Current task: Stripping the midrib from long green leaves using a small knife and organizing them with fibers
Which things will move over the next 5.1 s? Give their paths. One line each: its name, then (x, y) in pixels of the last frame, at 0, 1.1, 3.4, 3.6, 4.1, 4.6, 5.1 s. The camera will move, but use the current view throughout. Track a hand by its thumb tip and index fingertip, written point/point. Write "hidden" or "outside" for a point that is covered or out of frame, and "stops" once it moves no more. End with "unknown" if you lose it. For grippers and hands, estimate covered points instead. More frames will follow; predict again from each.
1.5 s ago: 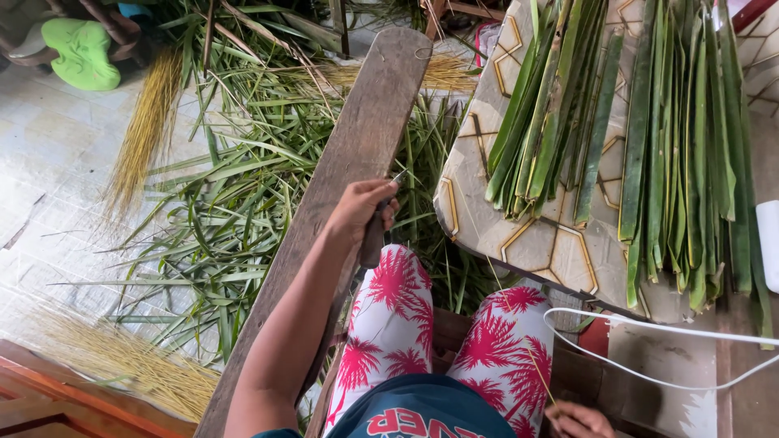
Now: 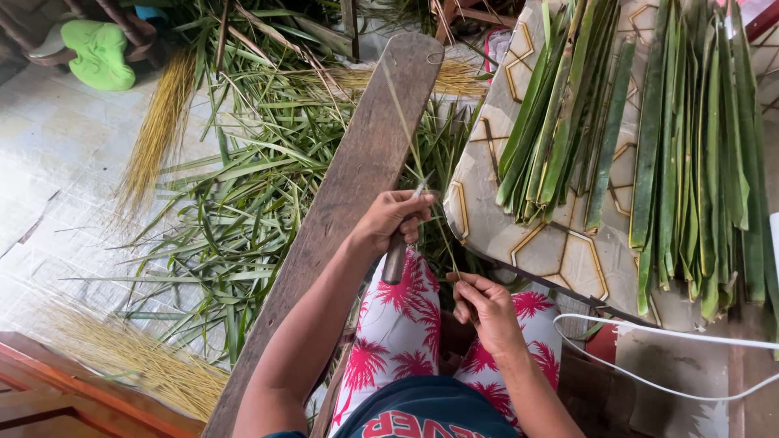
small knife with dark wooden handle: (400, 237) (396, 212) (416, 245) (411, 243) (410, 241) (409, 239) (397, 227)
thin leaf midrib: (421, 176) (429, 188) (490, 330) (475, 285) (443, 194) (436, 197) (427, 193)
left hand: (429, 197)/(428, 203) (401, 168)/(406, 173) (429, 210)/(442, 212) (427, 204)/(439, 206) (432, 207)/(444, 198) (428, 210)/(436, 202) (416, 197)/(423, 189)
right hand: (459, 284)/(451, 274) (692, 251)/(683, 227) (548, 434)/(545, 417) (502, 352)/(480, 344) (458, 232)/(449, 225) (456, 233)/(447, 233) (454, 249)/(447, 248)

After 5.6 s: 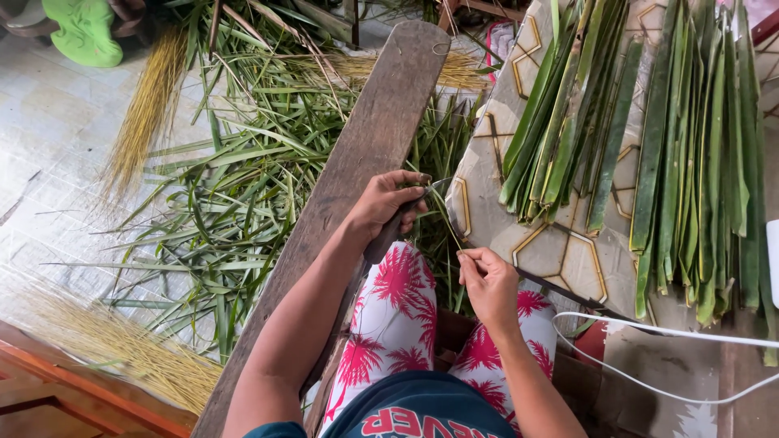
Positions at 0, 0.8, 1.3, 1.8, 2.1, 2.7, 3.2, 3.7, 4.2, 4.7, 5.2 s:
small knife with dark wooden handle: (398, 219) (392, 212) (409, 236) (408, 233) (401, 225) (397, 218) (386, 206) (405, 233) (390, 216) (386, 211) (387, 218)
left hand: (419, 191)/(423, 180) (409, 177)/(411, 170) (435, 211)/(445, 200) (432, 202)/(440, 193) (424, 194)/(431, 186) (418, 186)/(420, 175) (402, 170)/(405, 161) (431, 209)/(442, 202) (413, 186)/(420, 177) (407, 179)/(413, 169) (412, 185)/(418, 177)
right hand: (463, 260)/(455, 257) (462, 250)/(459, 249) (464, 221)/(462, 222) (455, 231)/(451, 231) (453, 239)/(448, 239) (455, 253)/(450, 251) (457, 248)/(450, 246) (454, 213)/(448, 216) (448, 232)/(441, 233) (451, 249)/(444, 251) (462, 233)/(456, 234)

